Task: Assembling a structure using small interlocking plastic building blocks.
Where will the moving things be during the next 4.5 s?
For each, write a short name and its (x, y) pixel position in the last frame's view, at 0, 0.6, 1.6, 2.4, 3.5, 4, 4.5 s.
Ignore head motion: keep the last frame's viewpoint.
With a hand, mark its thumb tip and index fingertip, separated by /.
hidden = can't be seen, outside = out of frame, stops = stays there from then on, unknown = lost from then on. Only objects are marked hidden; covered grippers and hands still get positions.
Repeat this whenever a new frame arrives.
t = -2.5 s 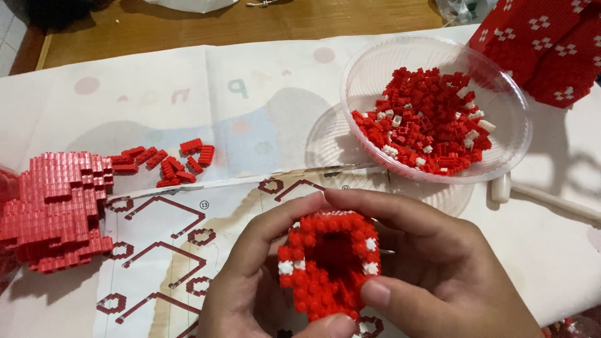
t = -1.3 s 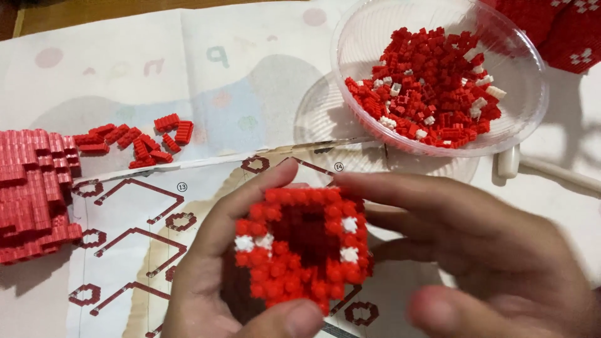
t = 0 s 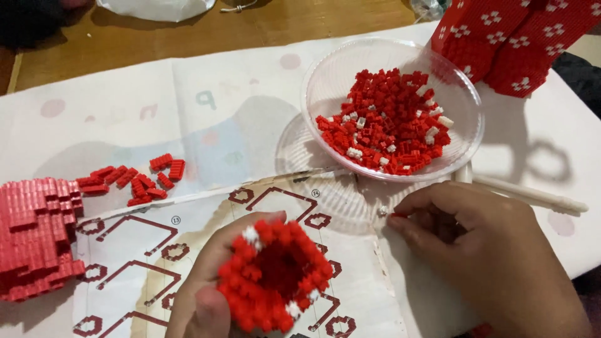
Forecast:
hollow red and white block assembly: (275, 275) (278, 250) (283, 258) (288, 248) (294, 262) (302, 267) (302, 268)
left hand: (210, 290)/(274, 220) (219, 295)/(267, 226) (282, 286)/(284, 211) (256, 272)/(268, 212) (253, 301)/(304, 222) (277, 309)/(305, 222) (284, 313)/(302, 227)
right hand: (397, 230)/(399, 219) (381, 89)/(382, 79) (346, 107)/(341, 122) (424, 213)/(428, 191) (323, 327)/(317, 315) unknown

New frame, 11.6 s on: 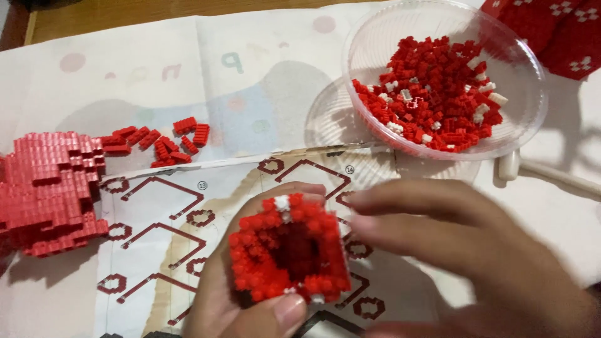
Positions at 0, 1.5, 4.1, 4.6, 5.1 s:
hollow red and white block assembly: (288, 249) (306, 227) (348, 248) (354, 256) (301, 254)
left hand: (300, 306)/(319, 201) (281, 266)/(299, 194) (344, 311)/(340, 201) (353, 325)/(340, 206) (312, 310)/(320, 197)
right hand: (397, 333)/(390, 219) (372, 258)/(369, 254) unknown

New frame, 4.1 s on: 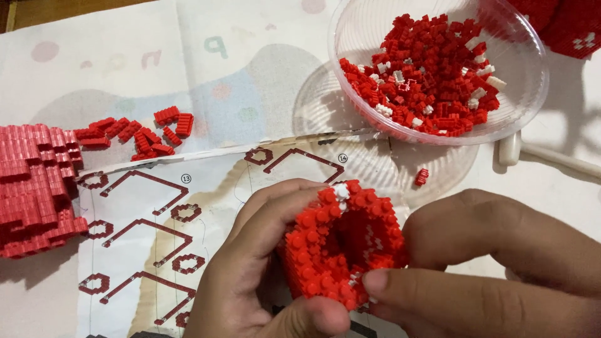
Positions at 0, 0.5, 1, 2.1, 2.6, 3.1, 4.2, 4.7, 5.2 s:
hollow red and white block assembly: (344, 244) (351, 253) (294, 251) (266, 243) (266, 244) (274, 245) (282, 255) (279, 244) (280, 239)
tiny white brick: hidden hidden (318, 302) (283, 293) (284, 298) (295, 298) (303, 306) hidden hidden
left hand: (339, 316)/(336, 193) (350, 331)/(336, 198) (303, 320)/(314, 190) (268, 297)/(301, 188) (299, 228)/(317, 167) (299, 235)/(314, 171) (294, 309)/(299, 193) (307, 294)/(302, 194) (301, 282)/(309, 202)

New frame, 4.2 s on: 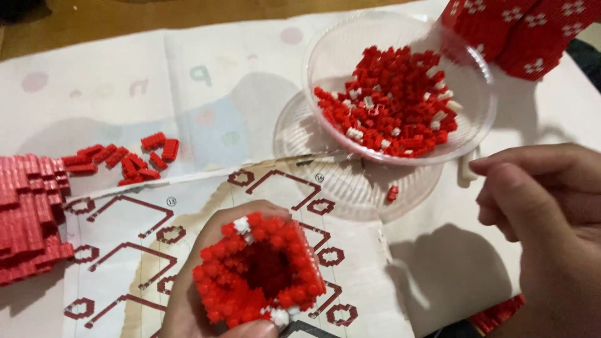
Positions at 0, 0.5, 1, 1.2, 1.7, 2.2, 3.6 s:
hollow red and white block assembly: (259, 270) (260, 260) (260, 255) (263, 254) (267, 243) (265, 247) (261, 251)
left hand: (269, 320)/(277, 212) (286, 307)/(282, 212) (280, 296)/(288, 218) (277, 298)/(290, 217) (275, 282)/(282, 204) (269, 288)/(288, 209) (267, 294)/(285, 213)
right hand: (503, 170)/(483, 165) (517, 111)/(510, 116) (390, 118)/(374, 129) (389, 114)/(379, 131) (382, 114)/(379, 123) (370, 95)/(357, 87) (349, 98)/(352, 93)

